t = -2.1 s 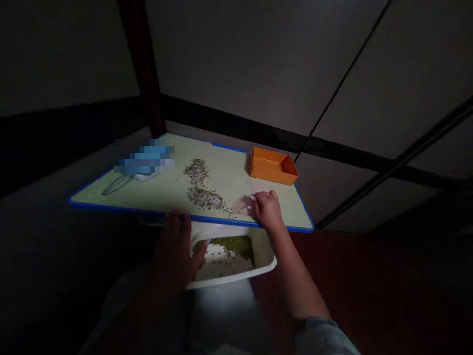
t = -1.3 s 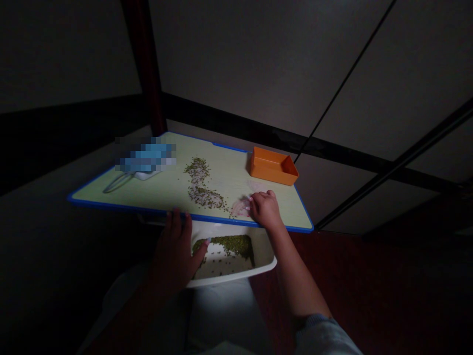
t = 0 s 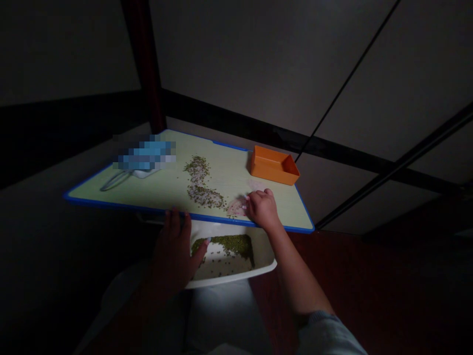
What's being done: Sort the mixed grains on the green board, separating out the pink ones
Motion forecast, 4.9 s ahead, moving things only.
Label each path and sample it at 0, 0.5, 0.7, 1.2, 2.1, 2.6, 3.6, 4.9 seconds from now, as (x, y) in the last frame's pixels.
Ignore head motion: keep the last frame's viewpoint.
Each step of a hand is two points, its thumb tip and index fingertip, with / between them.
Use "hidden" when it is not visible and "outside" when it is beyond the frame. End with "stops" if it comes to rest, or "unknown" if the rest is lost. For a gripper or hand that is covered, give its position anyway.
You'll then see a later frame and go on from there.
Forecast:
small translucent pink scraper: (239, 206) (239, 208) (239, 207) (237, 206) (246, 204) (243, 202) (250, 190) (240, 202)
right hand: (248, 198)/(248, 202) (248, 199)/(248, 204) (249, 198)/(249, 204) (245, 199)/(246, 203) (256, 197)/(256, 202) (253, 198)/(253, 201) (259, 184)/(262, 187) (248, 195)/(248, 200)

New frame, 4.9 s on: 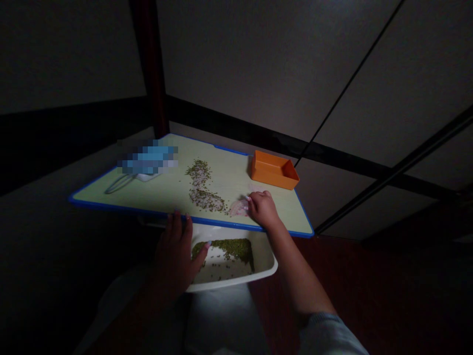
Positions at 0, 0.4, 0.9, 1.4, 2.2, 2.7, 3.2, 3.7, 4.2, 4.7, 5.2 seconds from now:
right hand: (249, 199)/(249, 204) (252, 201)/(251, 207) (249, 201)/(249, 206) (247, 201)/(247, 207) (248, 205)/(249, 209) (251, 204)/(254, 207) (254, 203)/(258, 205) (259, 204)/(261, 206) (258, 202)/(260, 205) (256, 201)/(259, 205) (254, 202)/(256, 204)

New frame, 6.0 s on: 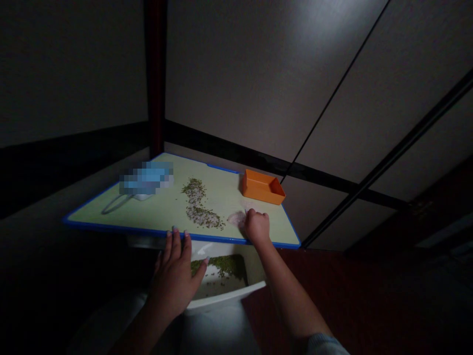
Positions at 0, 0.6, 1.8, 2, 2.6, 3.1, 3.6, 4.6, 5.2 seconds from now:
small translucent pink scraper: (237, 219) (245, 207) (243, 200) (242, 202) (241, 202) (236, 202) (242, 202) (236, 203) (223, 209)
right hand: (249, 217)/(249, 218) (247, 204)/(254, 206) (244, 196)/(250, 198) (244, 197)/(250, 199) (242, 198)/(250, 200) (240, 199)/(245, 199) (247, 200)/(250, 200) (242, 198)/(242, 201) (226, 204)/(225, 204)

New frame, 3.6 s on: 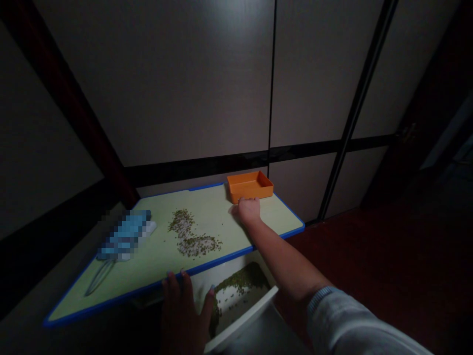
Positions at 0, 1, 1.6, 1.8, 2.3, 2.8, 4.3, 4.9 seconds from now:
small translucent pink scraper: (234, 211) (227, 216) (216, 228) (216, 231) (230, 231) (237, 230) (235, 232) (234, 233)
right hand: (238, 207)/(242, 205) (230, 208)/(233, 210) (216, 223)/(216, 222) (215, 226)/(214, 228) (228, 224)/(227, 228) (237, 223)/(236, 227) (236, 227)/(234, 229) (233, 228)/(233, 231)

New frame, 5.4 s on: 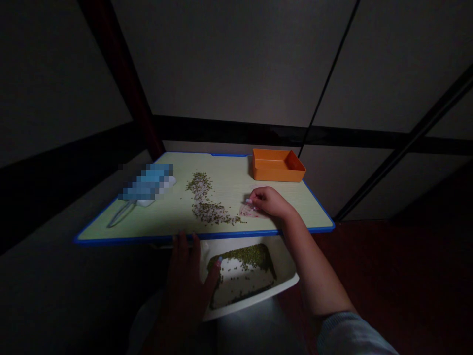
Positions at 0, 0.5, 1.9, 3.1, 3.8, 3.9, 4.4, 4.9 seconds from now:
small translucent pink scraper: (249, 208) (245, 210) (249, 218) (251, 222) (245, 219) (246, 218) (248, 218) (256, 207)
right hand: (251, 201)/(251, 205) (246, 203)/(245, 207) (247, 211)/(250, 214) (252, 215)/(253, 217) (244, 215)/(249, 216) (243, 214)/(248, 215) (244, 213)/(249, 214) (256, 201)/(262, 205)

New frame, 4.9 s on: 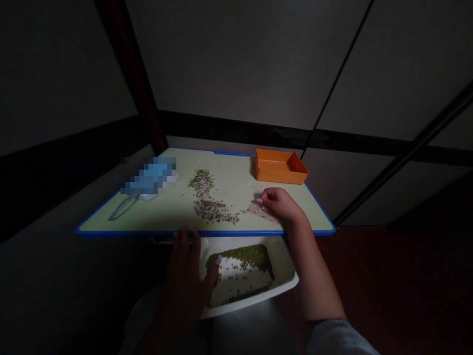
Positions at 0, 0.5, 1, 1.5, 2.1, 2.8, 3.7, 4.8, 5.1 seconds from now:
small translucent pink scraper: (258, 207) (260, 196) (241, 202) (267, 205) (258, 206) (258, 204) (254, 204) (248, 206) (251, 207)
right hand: (258, 201)/(263, 205) (263, 191)/(265, 195) (246, 195)/(246, 198) (267, 198)/(269, 203) (260, 199)/(263, 204) (261, 198)/(262, 202) (258, 198)/(260, 203) (251, 199)/(252, 203) (253, 201)/(255, 206)

